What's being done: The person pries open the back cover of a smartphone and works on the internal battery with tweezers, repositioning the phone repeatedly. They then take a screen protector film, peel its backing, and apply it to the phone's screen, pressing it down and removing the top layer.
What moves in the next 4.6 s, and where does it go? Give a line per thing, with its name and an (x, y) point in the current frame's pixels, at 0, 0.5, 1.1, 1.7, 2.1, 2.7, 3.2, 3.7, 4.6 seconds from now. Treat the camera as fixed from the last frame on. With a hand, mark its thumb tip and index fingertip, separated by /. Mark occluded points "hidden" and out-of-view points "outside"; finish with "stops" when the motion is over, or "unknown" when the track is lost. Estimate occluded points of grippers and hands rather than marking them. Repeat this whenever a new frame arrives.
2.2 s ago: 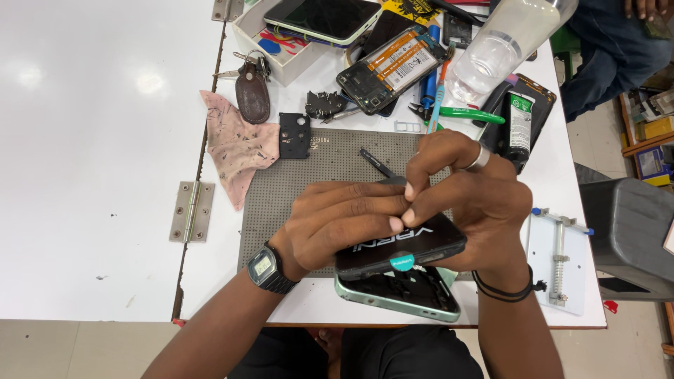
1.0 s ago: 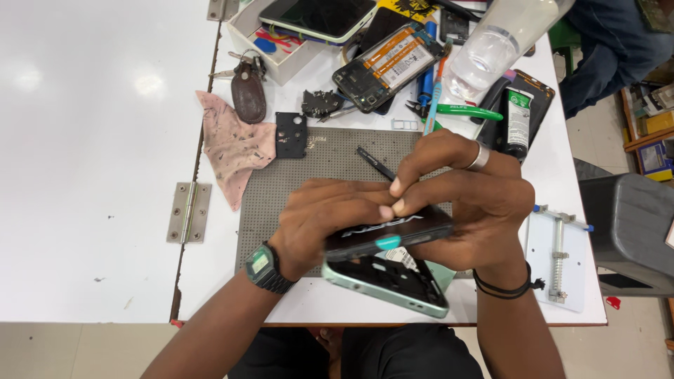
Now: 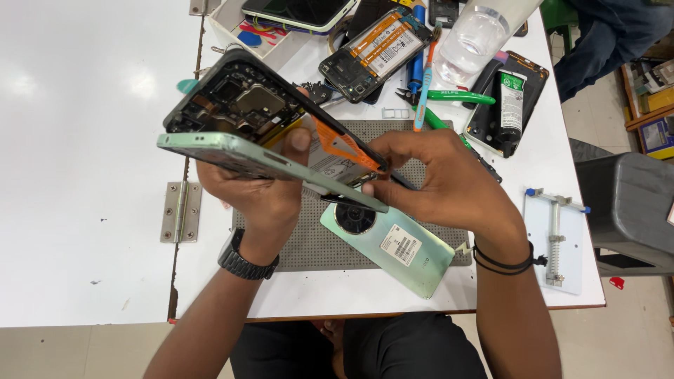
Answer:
opened smartphone with mint-green frame and exposed battery: (286, 142) (285, 137) (286, 124) (288, 130) (290, 125) (300, 117) (293, 122) (297, 123) (298, 129)
left hand: (305, 138)/(260, 122) (304, 147)/(227, 111) (295, 122)/(256, 112) (303, 133)/(248, 104) (310, 126)/(276, 114) (312, 112)/(289, 104) (306, 116)/(273, 98) (314, 115)/(287, 102) (279, 103)/(286, 99)
right hand: (367, 191)/(366, 164) (370, 187)/(370, 171) (351, 188)/(365, 141) (345, 166)/(360, 131) (348, 158)/(355, 135) (356, 147)/(360, 116) (360, 134)/(359, 123) (366, 137)/(358, 127) (359, 148)/(356, 136)

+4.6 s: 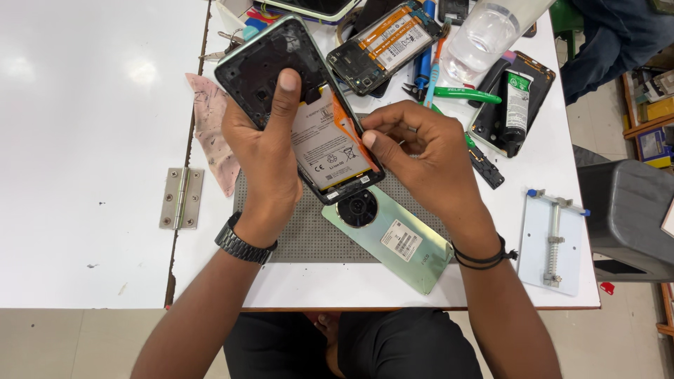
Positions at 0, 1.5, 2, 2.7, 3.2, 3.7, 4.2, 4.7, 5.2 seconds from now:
opened smartphone with mint-green frame and exposed battery: (305, 114) (280, 105) (262, 92) (267, 92) (240, 87) (244, 92) (274, 102) (346, 136) (343, 138)
black tweezers: hidden hidden (388, 174) (422, 130) (375, 167) (365, 173) (367, 181) (365, 192) (352, 174)
left hand: (287, 84)/(294, 82) (197, 69)/(271, 24) (175, 62)/(221, 4) (185, 66)/(220, 8) (148, 75)/outside (163, 83)/outside (221, 86)/(250, 15) (334, 114)/(358, 64) (335, 114)/(358, 66)
right hand: (366, 137)/(363, 124) (346, 166)/(332, 144) (382, 157)/(390, 143) (452, 118)/(438, 109) (346, 172)/(371, 154) (341, 173)/(364, 158) (342, 185)/(358, 170) (350, 201)/(354, 190) (339, 195)/(342, 184)

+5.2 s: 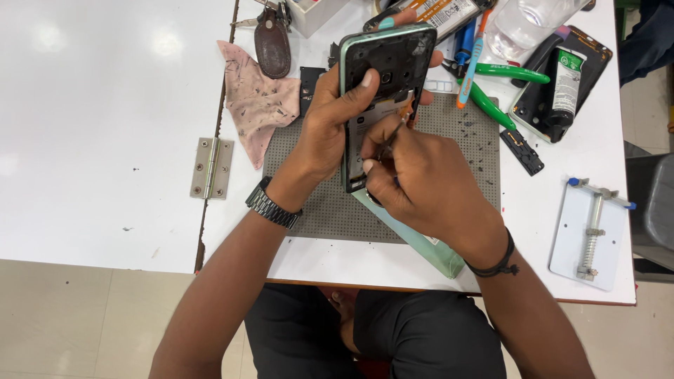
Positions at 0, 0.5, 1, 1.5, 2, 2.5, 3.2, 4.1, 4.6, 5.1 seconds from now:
opened smartphone with mint-green frame and exposed battery: (381, 105) (319, 70) (297, 57) (316, 62) (340, 72) (348, 82) (350, 88) (408, 142) (425, 159) (426, 157)
black tweezers: (388, 143) (425, 143) (401, 153) (394, 163) (399, 154) (398, 134) (395, 106) stops
left hand: (376, 78)/(402, 29) (257, 40)/(310, 2) (221, 46)/outside (236, 46)/outside (275, 63)/outside (286, 55)/outside (294, 51)/outside (406, 112)/(439, 90) (440, 157)/(456, 114) (443, 164)/(459, 134)
right hand: (371, 166)/(375, 154) (387, 148)/(406, 132) (364, 155)/(385, 138) (359, 163)/(382, 148) (370, 150)/(398, 142) (515, 152)/(511, 129) (433, 86)/(420, 82) (468, 80)/(452, 77) (422, 133)/(436, 95) (442, 125)/(450, 109)

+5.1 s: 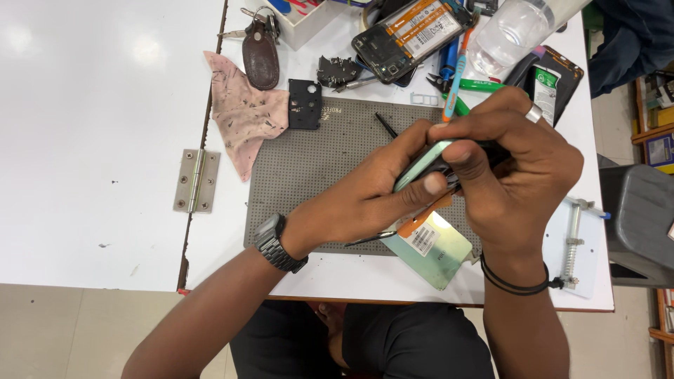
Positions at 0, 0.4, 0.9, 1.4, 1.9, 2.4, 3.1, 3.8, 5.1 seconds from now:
opened smartphone with mint-green frame and exposed battery: (423, 177) (423, 181) (420, 174) (404, 154) (328, 105) (292, 92) (337, 51) (393, 65) (439, 90)
left hand: (442, 185)/(454, 153) (428, 170)/(450, 131) (419, 153)/(442, 134) (373, 129)/(411, 106) (261, 98)/(339, 40) (213, 94)/(252, 23) (265, 54)/(279, 48) (325, 63)/(331, 78) (387, 113)/(395, 87)
right hand: (442, 146)/(447, 128) (453, 136)/(447, 120) (473, 118)/(454, 115) (491, 104)/(443, 99) (404, 128)/(386, 130) (407, 124)/(384, 123) (429, 101)/(400, 109) (487, 84)/(473, 62) (514, 82)/(484, 79)

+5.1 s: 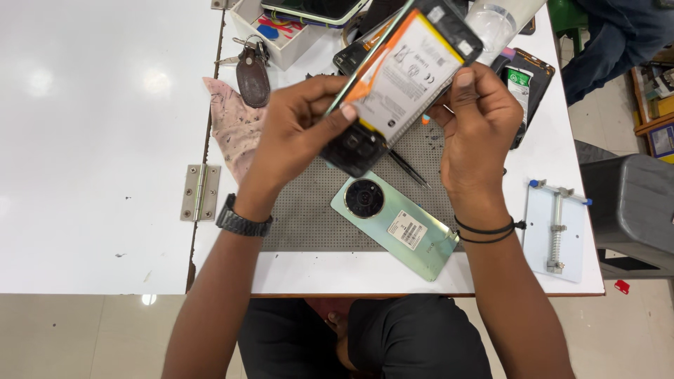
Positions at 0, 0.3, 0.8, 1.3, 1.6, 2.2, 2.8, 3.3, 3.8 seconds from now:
opened smartphone with mint-green frame and exposed battery: (398, 84) (378, 91) (382, 90) (356, 82) (313, 72) (268, 77) (305, 92) (384, 127) (385, 168)
left hand: (352, 107)/(360, 85) (354, 101)/(359, 74) (353, 108)/(354, 79) (337, 102)/(334, 79) (296, 94)/(303, 79) (257, 100)/(256, 71) (289, 107)/(300, 76) (351, 142)/(357, 110) (352, 156)/(337, 146)
right hand: (463, 72)/(439, 72) (447, 80)/(418, 69) (418, 96)/(413, 75) (390, 112)/(384, 112) (363, 136)/(365, 116) (338, 157)/(352, 141) (350, 159)/(363, 129) (400, 141)/(420, 118) (450, 189)/(432, 153)

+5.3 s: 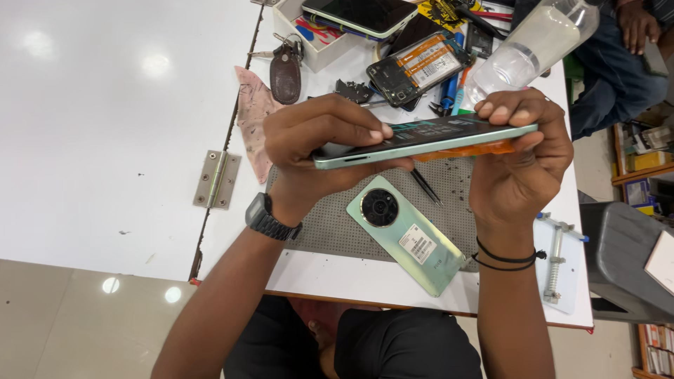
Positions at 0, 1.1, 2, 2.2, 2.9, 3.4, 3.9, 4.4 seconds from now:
opened smartphone with mint-green frame and exposed battery: (423, 140) (394, 155) (417, 133) (419, 136) (431, 146) (418, 144) (421, 142) (420, 136)
left hand: (401, 163)/(370, 140) (410, 171)/(389, 146) (409, 138)/(404, 115) (412, 139)/(403, 117) (390, 153)/(409, 139) (408, 124)/(403, 119) (395, 119)/(408, 111) (393, 116)/(406, 103)
right hand: (535, 136)/(512, 122) (413, 153)/(422, 139) (455, 123)/(453, 118) (461, 126)/(455, 122) (480, 163)/(465, 149) (446, 122)/(429, 114) (454, 120)/(437, 109) (481, 112)/(450, 111)

